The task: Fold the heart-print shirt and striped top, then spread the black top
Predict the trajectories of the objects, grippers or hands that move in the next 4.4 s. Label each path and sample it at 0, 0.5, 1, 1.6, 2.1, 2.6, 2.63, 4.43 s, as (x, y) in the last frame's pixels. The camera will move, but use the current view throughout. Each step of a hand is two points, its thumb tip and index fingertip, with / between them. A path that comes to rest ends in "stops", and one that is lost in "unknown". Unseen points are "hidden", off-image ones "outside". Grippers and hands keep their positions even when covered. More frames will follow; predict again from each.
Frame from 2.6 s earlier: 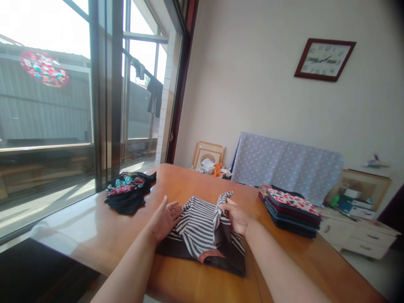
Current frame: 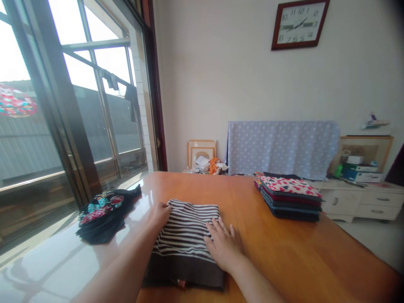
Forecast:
brown and white striped top: (187, 241) (191, 243) (187, 244) (175, 247) (174, 252) (169, 256) (170, 255) (205, 249)
left hand: (173, 206)/(169, 206) (190, 228)/(186, 217) (166, 220)/(158, 226) (153, 232)/(146, 237) (168, 244)/(169, 242) unknown
right hand: (206, 238)/(206, 224) (210, 237)/(212, 223) (216, 229)/(215, 220) (222, 226)/(220, 220) (191, 232)/(191, 229) (167, 227)/(169, 230) (166, 226)/(168, 229) (270, 229)/(266, 231)

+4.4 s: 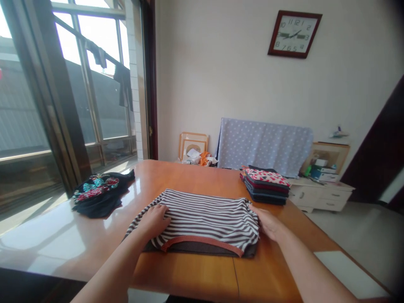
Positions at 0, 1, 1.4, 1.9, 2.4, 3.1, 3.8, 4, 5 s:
brown and white striped top: (197, 221) (200, 225) (199, 224) (195, 223) (196, 223) (180, 221) (177, 222) (176, 222) (184, 222)
left hand: (169, 218)/(169, 212) (199, 223)/(198, 217) (212, 231)/(210, 223) (219, 237)/(215, 224) (193, 205)/(198, 202) (189, 202)/(196, 202) (189, 202)/(196, 203) (189, 201)/(196, 203) (198, 193)/(201, 202)
right hand: (249, 207)/(246, 209) (259, 236)/(260, 218) (265, 237)/(266, 229) (256, 224)/(263, 232) (246, 218)/(245, 216) (206, 219)/(205, 212) (204, 212)/(203, 209) (200, 219)/(198, 215) (224, 201)/(223, 203)

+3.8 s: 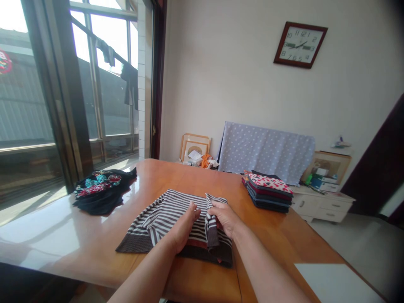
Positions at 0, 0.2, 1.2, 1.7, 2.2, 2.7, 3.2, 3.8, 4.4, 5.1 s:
brown and white striped top: (180, 224) (179, 224) (186, 225) (190, 223) (187, 224) (185, 223) (185, 226) (183, 224) (201, 226) (208, 228)
left hand: (193, 204)/(199, 206) (193, 203)/(199, 206) (202, 195)/(204, 205) (212, 200)/(209, 198) unknown
right hand: (208, 215)/(206, 212) (203, 222)/(201, 218) (228, 205)/(226, 207) (229, 203)/(227, 206) (226, 206)/(226, 207) (225, 209)/(224, 207) (205, 228)/(204, 213) (212, 217)/(210, 210) (217, 210)/(214, 207) (222, 211)/(217, 206)

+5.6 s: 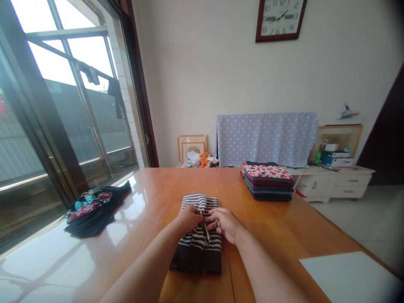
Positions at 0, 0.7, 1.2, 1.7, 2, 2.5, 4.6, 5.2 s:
brown and white striped top: (198, 235) (197, 235) (192, 233) (192, 230) (189, 231) (198, 234) (199, 238) (209, 253)
left hand: (206, 220)/(200, 218) (206, 224)/(204, 217) (185, 210)/(190, 202) (178, 204)/(183, 199) (169, 206)/(174, 200) (210, 220)/(210, 210) (183, 241)/(185, 228) (192, 232)/(201, 221)
right hand: (212, 216)/(208, 213) (211, 214)/(208, 212) (213, 211)/(210, 211) (213, 212)/(210, 212) (212, 212)/(210, 212) (215, 204)/(209, 213) (215, 223)/(215, 205) (252, 275)/(251, 255)

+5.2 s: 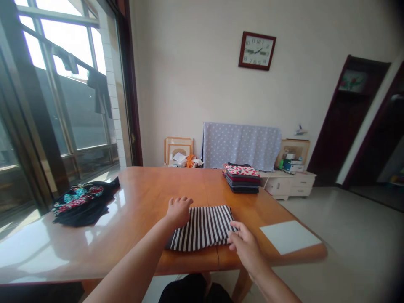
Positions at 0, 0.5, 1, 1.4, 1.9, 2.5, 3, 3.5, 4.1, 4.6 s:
left hand: (187, 214)/(194, 206) (215, 248)/(215, 233) (213, 222)/(208, 229) (194, 218)/(192, 222) (182, 228)/(185, 225) (180, 196)/(184, 193) (178, 197)/(182, 193) (177, 201)/(179, 198) (177, 200)/(180, 198) (177, 220)/(180, 218)
right hand: (230, 233)/(230, 224) (238, 236)/(236, 229) (233, 228)/(232, 216) (238, 231)/(234, 226) (221, 216)/(219, 216) (221, 206)/(222, 205) (226, 205)/(225, 202) (216, 211)/(215, 200) (178, 223)/(179, 217) (186, 222)/(187, 222)

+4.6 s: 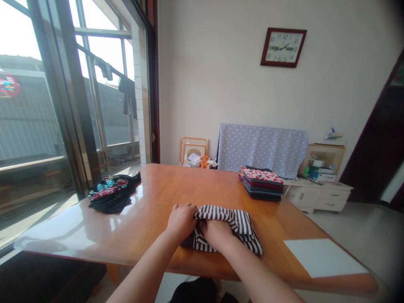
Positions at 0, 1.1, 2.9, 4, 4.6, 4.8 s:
left hand: (194, 218)/(197, 217) (190, 231)/(193, 227) (195, 217)/(199, 211) (192, 213)/(186, 218) (193, 214)/(191, 217) (201, 233)/(202, 230)
right hand: (202, 221)/(203, 221) (256, 231)/(259, 240) unknown

